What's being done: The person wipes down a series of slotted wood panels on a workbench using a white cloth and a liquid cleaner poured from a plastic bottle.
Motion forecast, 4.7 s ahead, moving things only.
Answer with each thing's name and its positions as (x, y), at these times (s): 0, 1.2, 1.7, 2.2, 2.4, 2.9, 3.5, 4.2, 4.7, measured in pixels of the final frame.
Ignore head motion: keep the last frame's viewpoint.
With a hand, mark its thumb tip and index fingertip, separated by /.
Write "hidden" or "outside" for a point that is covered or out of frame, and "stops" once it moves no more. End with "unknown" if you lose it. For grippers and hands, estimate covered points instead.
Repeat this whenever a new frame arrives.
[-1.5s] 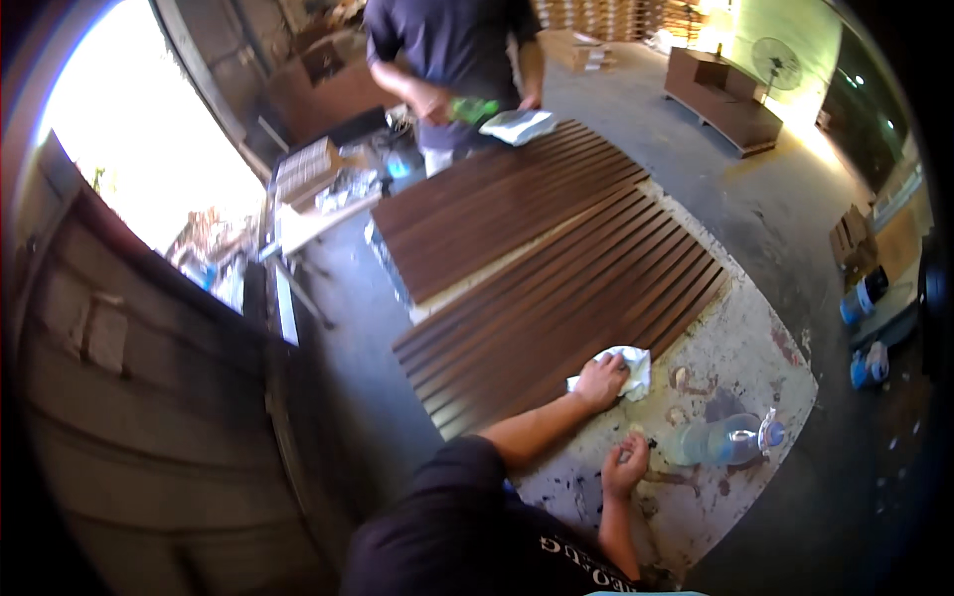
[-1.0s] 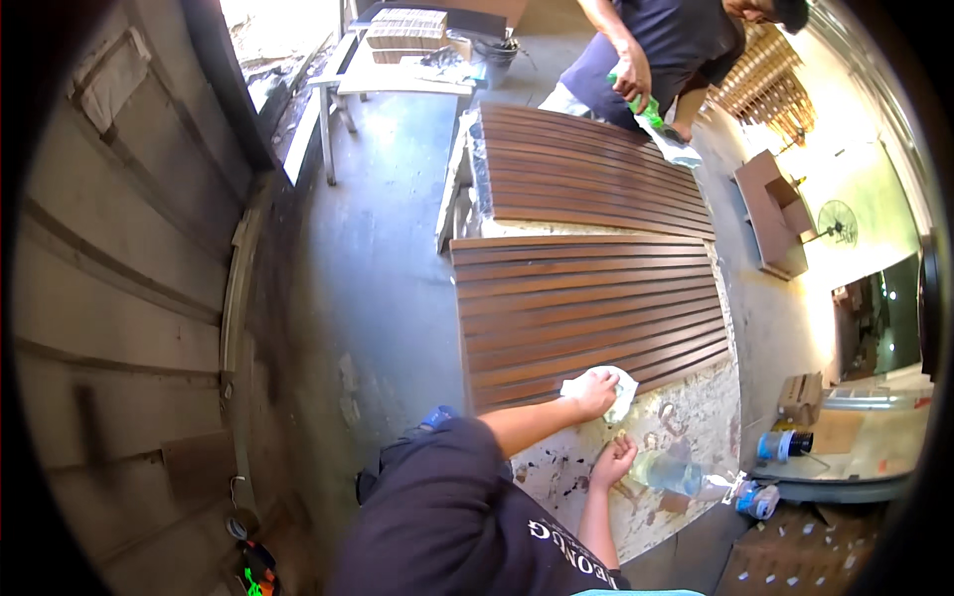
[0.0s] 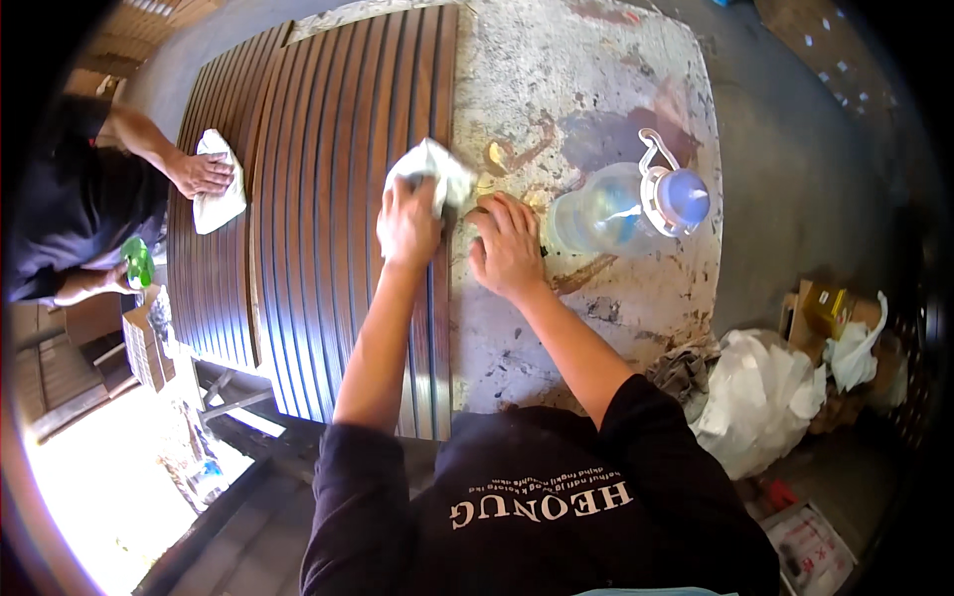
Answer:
white cloth: (432, 176) (427, 252) (434, 225) (434, 223) (431, 92) (429, 356) (431, 352) (450, 296) (454, 348)
left hand: (430, 214)/(434, 184) (435, 278)/(432, 251) (432, 247)/(437, 220) (435, 255)/(438, 222) (433, 122)/(429, 113) (441, 368)/(433, 350) (450, 373)/(436, 349) (468, 324)/(454, 298) (470, 367)/(458, 342)
right hand: (479, 242)/(475, 217) (478, 244)/(474, 217) (480, 246)/(477, 218) (480, 243)/(475, 214) (475, 250)/(468, 220) (476, 233)/(474, 206) (481, 257)/(474, 227) (506, 240)/(497, 216) (510, 237)/(498, 215)

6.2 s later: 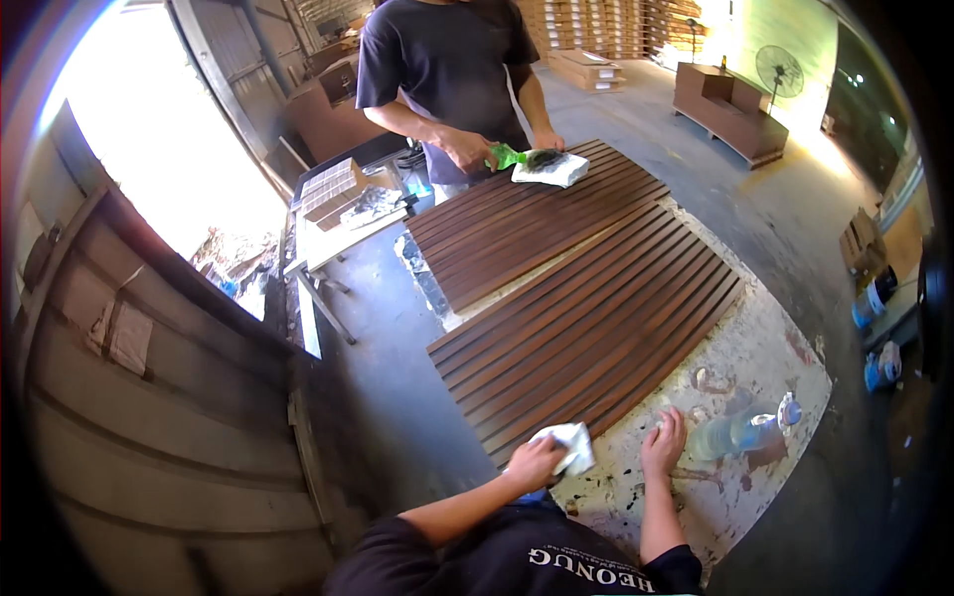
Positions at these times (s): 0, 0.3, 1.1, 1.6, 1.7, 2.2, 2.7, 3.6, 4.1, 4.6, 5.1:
white cloth: (565, 448) (597, 419) (526, 464) (609, 409) (557, 445) (520, 448) (555, 416) (569, 429) (560, 424) (565, 408) (560, 402)
clear plastic bottle with blue cap: (739, 432) (739, 432) (739, 432) (739, 432) (739, 432) (739, 432) (736, 425) (611, 457) (600, 455) (609, 445) (708, 420)
left hand: (555, 472)/(566, 451) (582, 447)/(593, 428) (519, 481)/(533, 457) (590, 431)/(600, 415) (546, 464)/(560, 447) (514, 449)/(520, 445) (553, 418)/(558, 404) (568, 442)/(578, 422) (554, 439)/(563, 423) (566, 422)/(581, 402) (549, 418)/(559, 402)
right hand: (657, 429)/(664, 413) (651, 430)/(659, 413) (647, 431)/(654, 415) (652, 430)/(659, 416) (657, 443)/(663, 431) (767, 409)/(794, 403) (736, 411)/(775, 387) (622, 485)/(628, 434) (622, 482)/(622, 438) (629, 477)/(629, 429) (691, 416)/(732, 379)

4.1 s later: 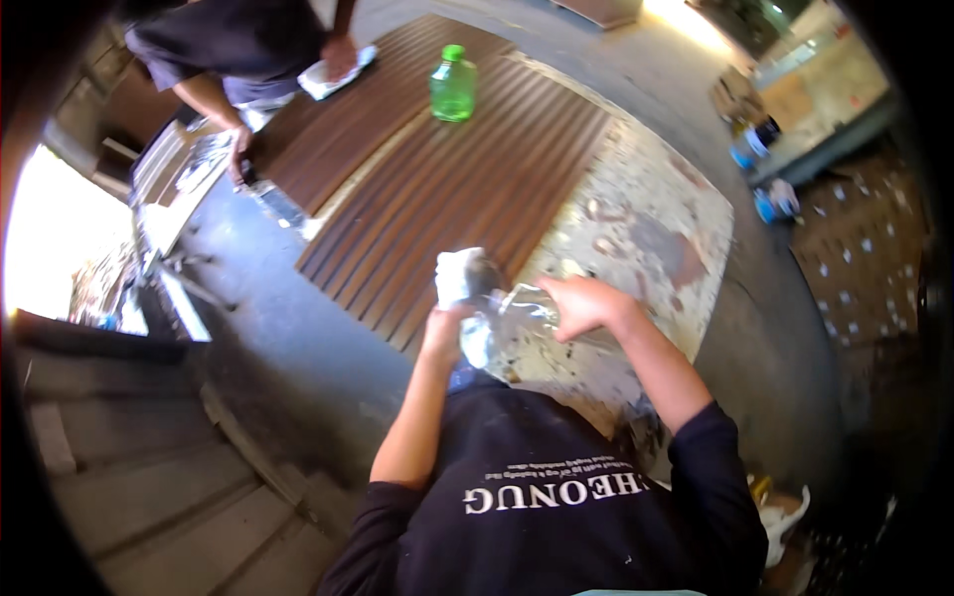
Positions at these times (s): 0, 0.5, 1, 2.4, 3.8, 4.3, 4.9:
white cloth: (468, 294) (468, 273) (461, 269) (504, 255) (445, 350) (461, 324) (433, 371)
clear plastic bottle with blue cap: (525, 311) (531, 298) (633, 248) (647, 254) stops
left hand: (468, 310)/(471, 291) (475, 287)/(483, 263) (454, 290)/(459, 269) (486, 291)/(504, 268) (433, 371)/(448, 353) (448, 354)/(463, 333) (428, 388)/(442, 370)
right hand: (559, 334)/(540, 288) (565, 327)/(546, 277) (611, 248)/(645, 204) (538, 259)/(539, 235) (542, 263)/(541, 235) stops

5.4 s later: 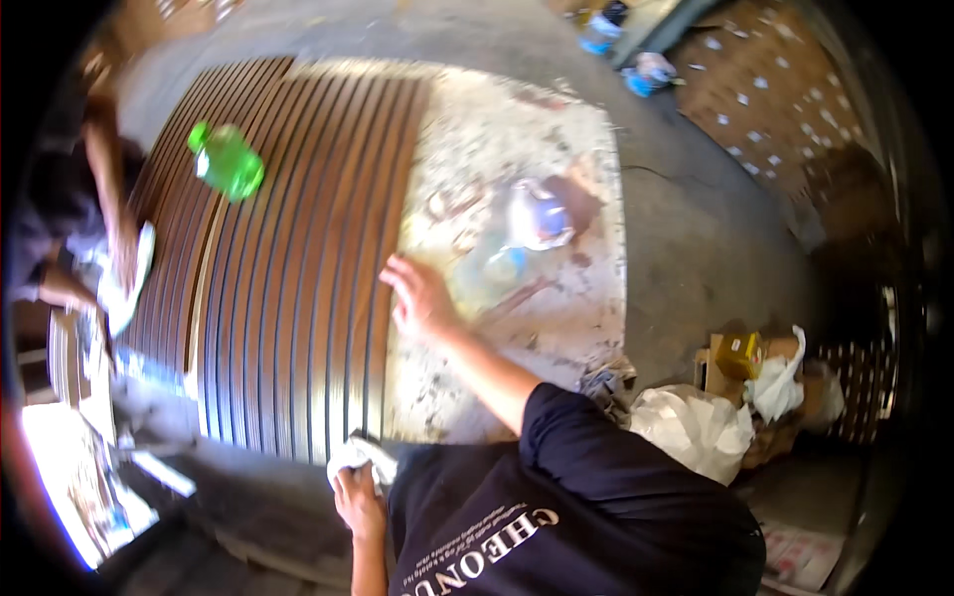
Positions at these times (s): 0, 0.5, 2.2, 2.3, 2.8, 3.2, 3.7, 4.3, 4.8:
white cloth: (362, 462) (360, 459) (369, 446) (373, 411) (356, 407) (347, 402) (382, 315) (363, 366) (363, 348)
left hand: (373, 485)/(368, 456) (365, 480)/(362, 455) (381, 460)/(374, 441) (386, 431)/(374, 409) (371, 424)/(353, 411) (352, 411)/(336, 400) (387, 313)/(374, 303) (357, 364)/(341, 356) (363, 353)/(346, 343)

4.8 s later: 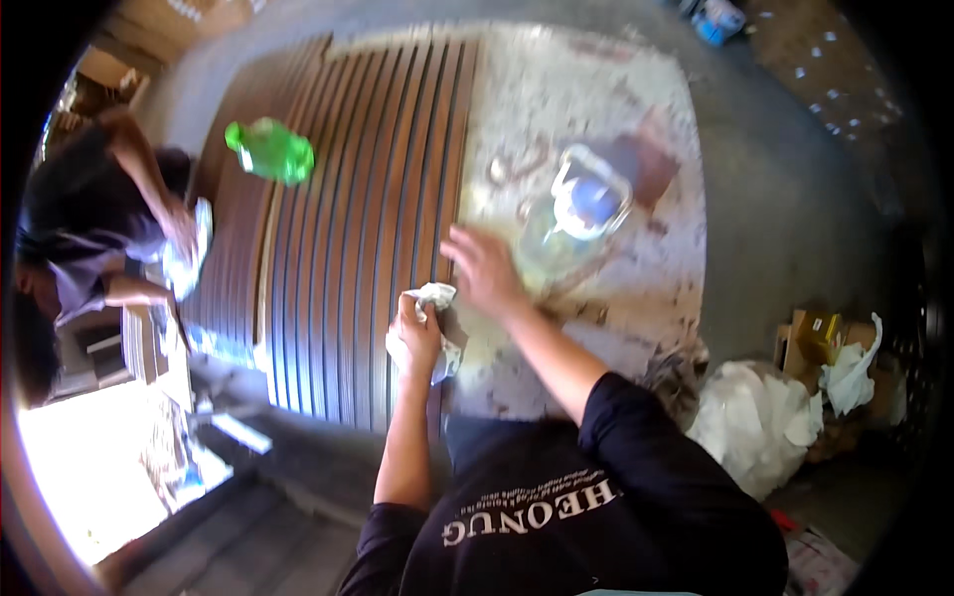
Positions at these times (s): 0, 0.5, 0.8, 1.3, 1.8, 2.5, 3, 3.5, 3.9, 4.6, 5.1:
white cloth: (429, 322) (444, 248) (429, 351) (448, 238) (446, 191) (447, 201) (444, 251) (442, 512) (424, 478) (379, 473) (415, 398)
clear plastic bottle with blue cap: (571, 221) (571, 221) (571, 221) (571, 221) (571, 221) (571, 221) (571, 221) (571, 221) (571, 221) (582, 223) (511, 348)
left hand: (428, 328)/(412, 317) (433, 243)/(421, 241) (427, 331)/(419, 324) (441, 214)/(430, 209) (442, 168)/(430, 166) (445, 170)/(437, 163) (436, 238)/(432, 224) (426, 501)/(422, 504) (407, 477)/(411, 475) (367, 478)/(361, 450) (395, 403)/(391, 374)
right hand: (465, 272)/(449, 246) (473, 276)/(457, 238) (472, 277)/(462, 234) (470, 279)/(464, 234) (471, 279)/(463, 229) (469, 282)/(465, 235) (476, 271)/(468, 240) (487, 287)/(474, 264) (589, 229)/(643, 140) (559, 221)/(627, 163) (539, 368)/(489, 322)

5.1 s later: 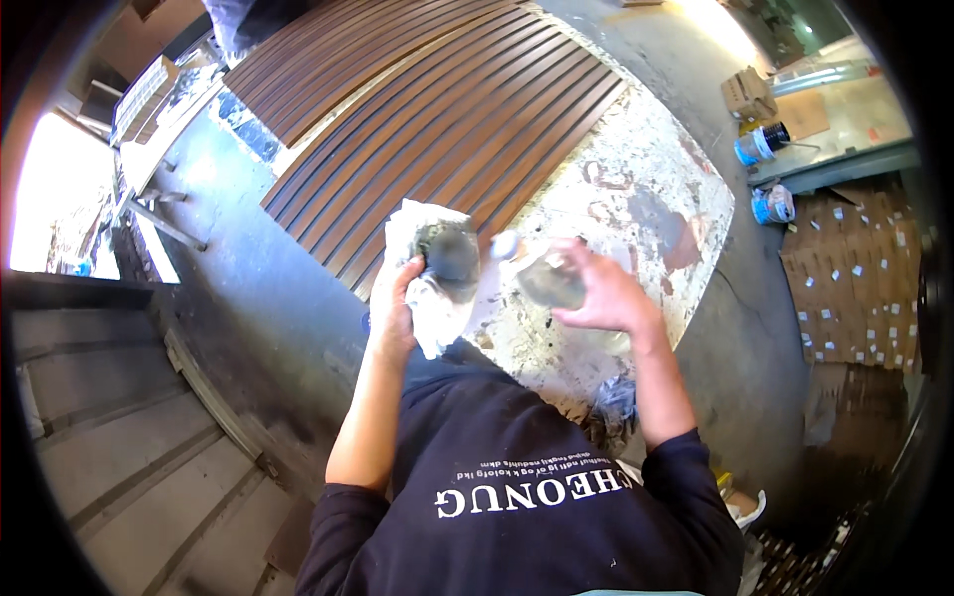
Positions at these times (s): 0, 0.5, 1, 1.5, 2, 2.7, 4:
white cloth: (434, 273) (448, 281) (441, 289) (442, 293) (428, 226) (431, 289) (552, 132)
clear plastic bottle with blue cap: (549, 277) (516, 294) (505, 298) (503, 300) (521, 248) (653, 240) (653, 240)
left hand: (417, 262)/(424, 239) (438, 278)/(444, 256) (440, 297)/(444, 266) (438, 304)/(448, 264) (423, 238)/(435, 200) (430, 311)/(451, 283) (543, 128)/(552, 123)
right hand: (558, 308)/(550, 244) (549, 322)/(523, 270) (549, 324)/(520, 271) (550, 326)/(520, 274) (540, 285)/(527, 220) (589, 274)/(637, 271) (519, 221)/(536, 194)

